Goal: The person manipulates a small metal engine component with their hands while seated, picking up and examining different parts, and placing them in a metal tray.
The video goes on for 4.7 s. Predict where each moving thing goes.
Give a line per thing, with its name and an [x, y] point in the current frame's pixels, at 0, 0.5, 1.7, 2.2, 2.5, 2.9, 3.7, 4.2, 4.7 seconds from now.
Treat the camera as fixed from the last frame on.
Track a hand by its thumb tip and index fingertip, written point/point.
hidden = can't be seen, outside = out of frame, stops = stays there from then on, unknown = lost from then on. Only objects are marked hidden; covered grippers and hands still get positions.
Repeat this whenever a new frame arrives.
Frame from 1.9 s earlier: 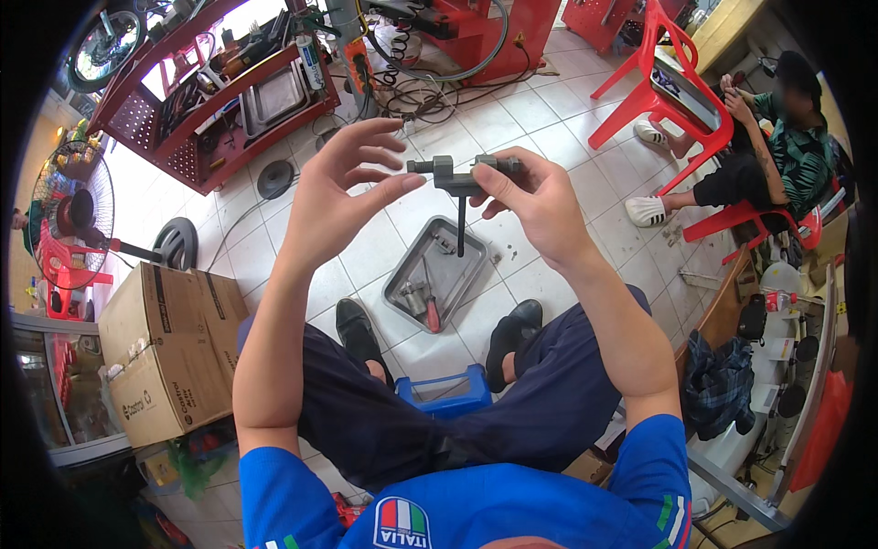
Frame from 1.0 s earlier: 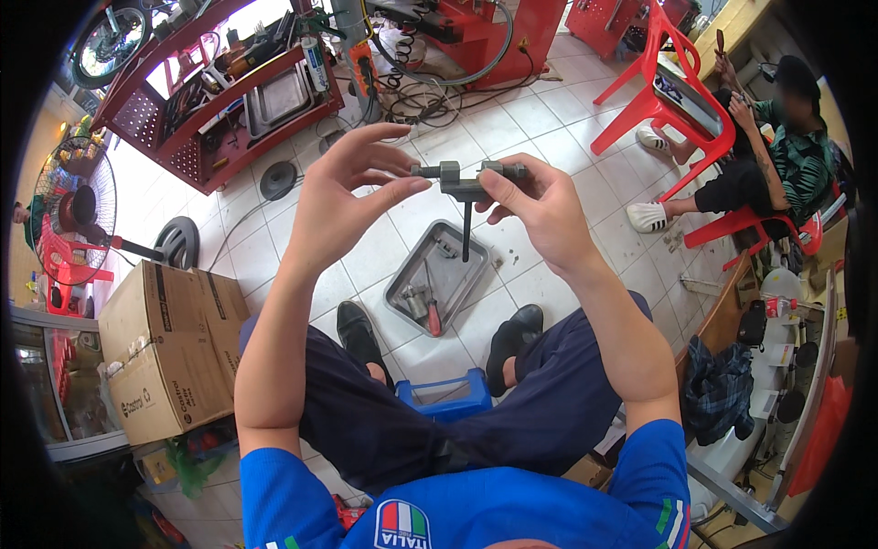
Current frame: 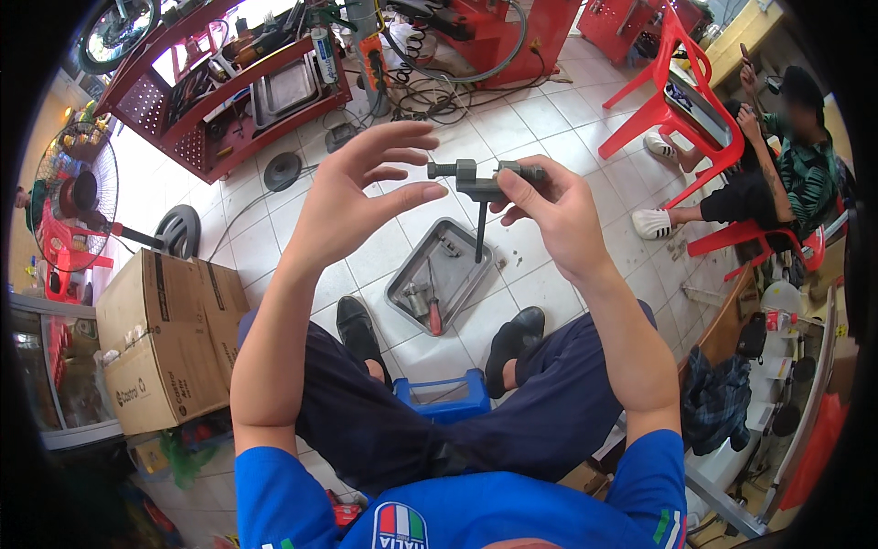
metal chain breaker tool with rod handle: [484, 183] [485, 182] [486, 184] [482, 187] [484, 185] [484, 187] [478, 191] [466, 186] [455, 180]
left hand: [434, 169]/[430, 149] [433, 193]/[430, 144] [433, 174]/[442, 162] [436, 176]/[440, 158] [439, 188]/[440, 166] [441, 183]/[443, 166] [440, 189]/[440, 182] [458, 199]/[457, 177] [450, 190]/[447, 175]
right hand: [501, 174]/[496, 178] [502, 174]/[497, 177] [502, 173]/[496, 178] [500, 177]/[494, 180] [501, 176]/[495, 179] [500, 177]/[495, 180] [492, 183]/[490, 184] [492, 194]/[489, 171] [507, 180]/[505, 161]

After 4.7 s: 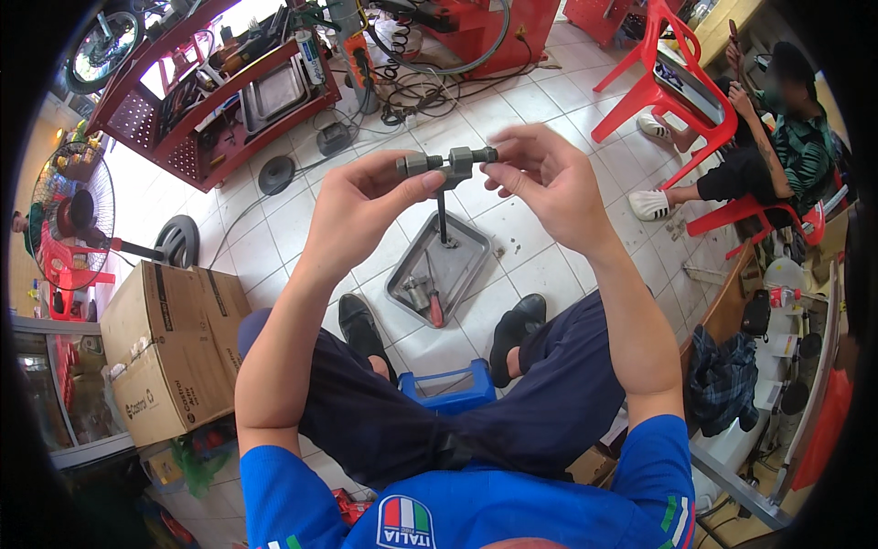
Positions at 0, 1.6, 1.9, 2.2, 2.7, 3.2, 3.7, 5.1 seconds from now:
metal chain breaker tool with rod handle: [440, 170] [449, 171] [453, 171] [462, 167] [470, 170] [502, 173] [542, 225] [458, 251]
left hand: [436, 180]/[432, 166] [433, 177]/[432, 164] [434, 178]/[435, 165] [435, 179]/[435, 165] [436, 180]/[437, 166] [439, 166]/[439, 154] [434, 172]/[426, 148] [449, 263]/[435, 258]
right hand: [493, 166]/[489, 148] [485, 176]/[483, 150] [488, 174]/[487, 152] [486, 173]/[484, 156] [492, 164]/[488, 162] [492, 160]/[490, 142] [482, 148]/[490, 115] [551, 208]/[555, 193]

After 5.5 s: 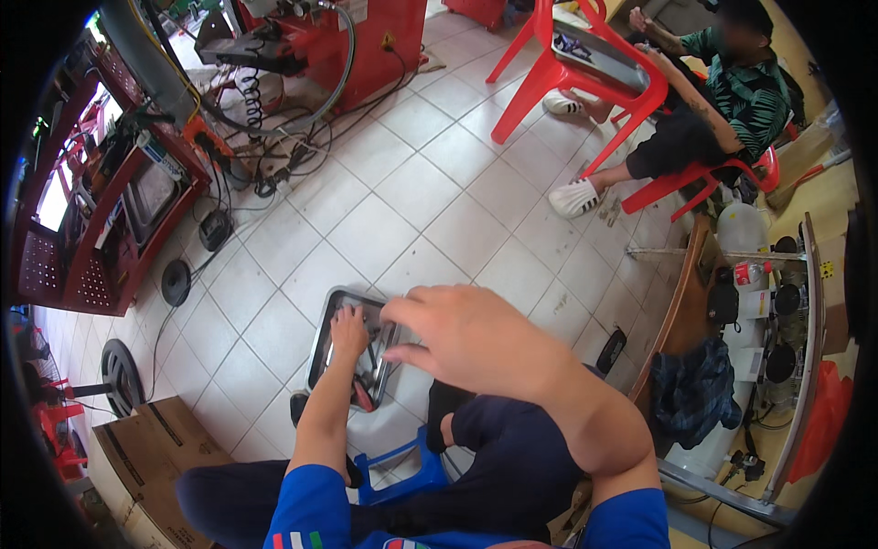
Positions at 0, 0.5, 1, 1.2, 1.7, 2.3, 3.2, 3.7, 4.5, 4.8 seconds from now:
metal chain breaker tool with rod handle: [372, 354] [372, 354] [372, 354] [372, 354] [372, 354] [363, 335] [307, 236] [248, 446] [237, 452] [238, 459]
metal chain breaker tool without handle: [351, 310] [339, 313] [325, 317] [310, 357] [329, 379] [323, 371] [154, 302] [195, 383] [192, 397] [193, 401]
left hand: [365, 327]/[359, 312] [365, 317]/[361, 310] [318, 292]/[323, 294] [297, 324]/[307, 329] [310, 341]/[329, 346] [299, 347]/[330, 348] [148, 218]/[167, 239] [176, 292]/[205, 303] [179, 300]/[215, 301] [182, 307]/[220, 303]
right hand: [397, 356]/[401, 323] [361, 364]/[366, 334] [331, 330]/[339, 294] [357, 337]/[367, 311] [382, 328]/[389, 317] [373, 341]/[375, 327] [308, 162]/[326, 156] [266, 300]/[287, 289] [272, 309]/[295, 294] [273, 314]/[293, 295]

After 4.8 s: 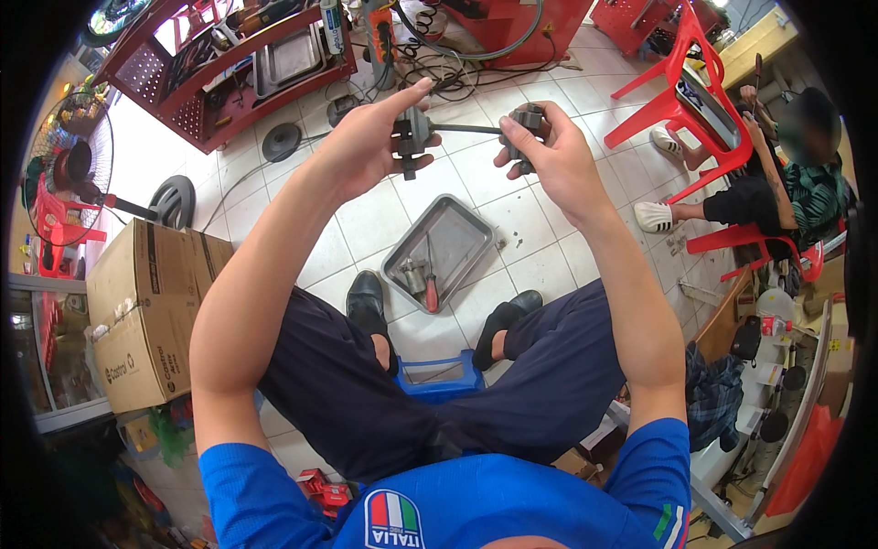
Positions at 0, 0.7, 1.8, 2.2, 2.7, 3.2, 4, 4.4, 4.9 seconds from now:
metal chain breaker tool with rod handle: [523, 137] [515, 135] [515, 142] [518, 144] [522, 145] [533, 148] [545, 149] [535, 155] [541, 151]
metal chain breaker tool without handle: [410, 136] [406, 133] [401, 133] [404, 130] [413, 123] [443, 107] [473, 93] [456, 113] [448, 119]
left hand: [426, 83]/[429, 110] [415, 80]/[427, 107] [421, 91]/[428, 99] [423, 92]/[429, 93] [426, 92]/[431, 90] [455, 120]/[453, 80] [465, 126]/[456, 57] [462, 120]/[458, 88] [447, 115]/[419, 88]
right hand: [507, 119]/[511, 123] [495, 149]/[506, 124] [497, 135]/[494, 129] [500, 135]/[495, 127] [512, 120]/[501, 133] [533, 110]/[517, 128] [543, 118]/[534, 134] [532, 123]/[524, 139] [539, 119]/[531, 135]

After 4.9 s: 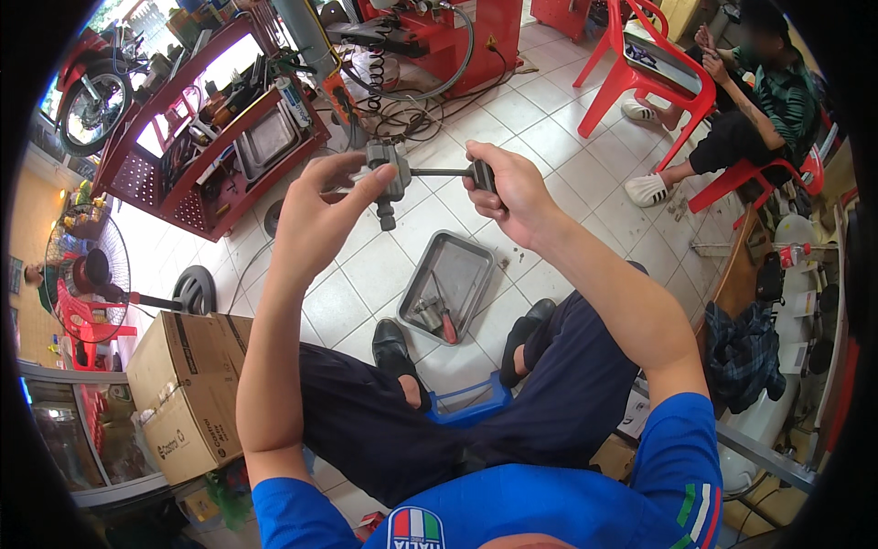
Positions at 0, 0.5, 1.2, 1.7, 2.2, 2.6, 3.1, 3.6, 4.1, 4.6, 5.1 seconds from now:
left hand: [382, 174]/[359, 156] [358, 161]/[362, 171] [349, 159]/[348, 135] [380, 175]/[388, 166] [380, 171]/[361, 174] [361, 162]/[356, 140] [371, 183]/[367, 136] [366, 156]/[367, 215] [358, 161]/[355, 153] [395, 204]/[382, 138] [393, 195]/[390, 155]
right hand: [473, 145]/[473, 162] [476, 143]/[474, 157] [475, 142]/[475, 157] stops

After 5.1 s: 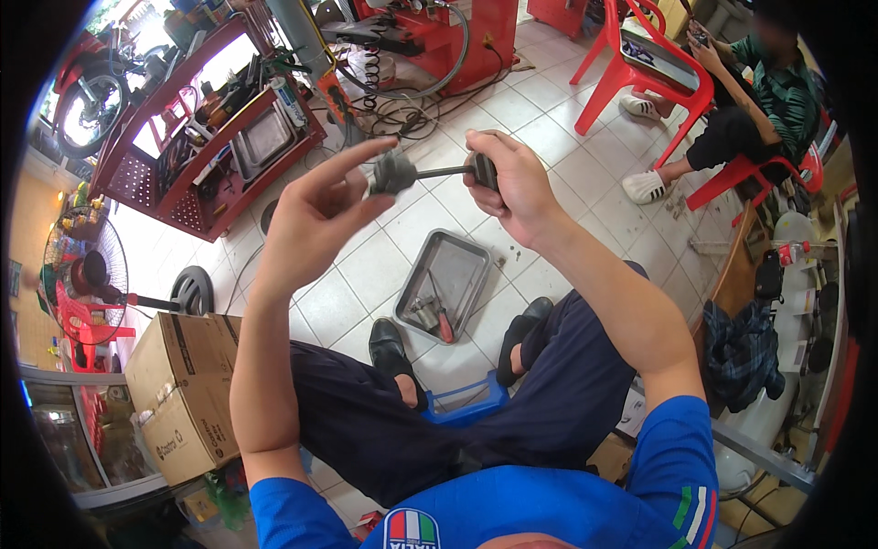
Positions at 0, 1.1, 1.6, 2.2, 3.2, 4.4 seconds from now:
metal chain breaker tool with rod handle: [481, 170] [489, 161] [493, 156] [469, 157] [455, 165] [467, 284]
metal chain breaker tool without handle: [394, 173] [399, 170] [389, 173] [364, 185] [343, 175] [470, 244]
left hand: [385, 194]/[382, 154] [368, 162]/[373, 184] [380, 174]/[379, 172] [372, 162]/[380, 160] [359, 161]/[363, 153] [480, 258]/[478, 228]
right hand: [473, 134]/[473, 150] [483, 121]/[479, 135] [481, 122]/[482, 129] [496, 116]/[451, 128] [443, 164]/[436, 156] [476, 256]/[463, 267]

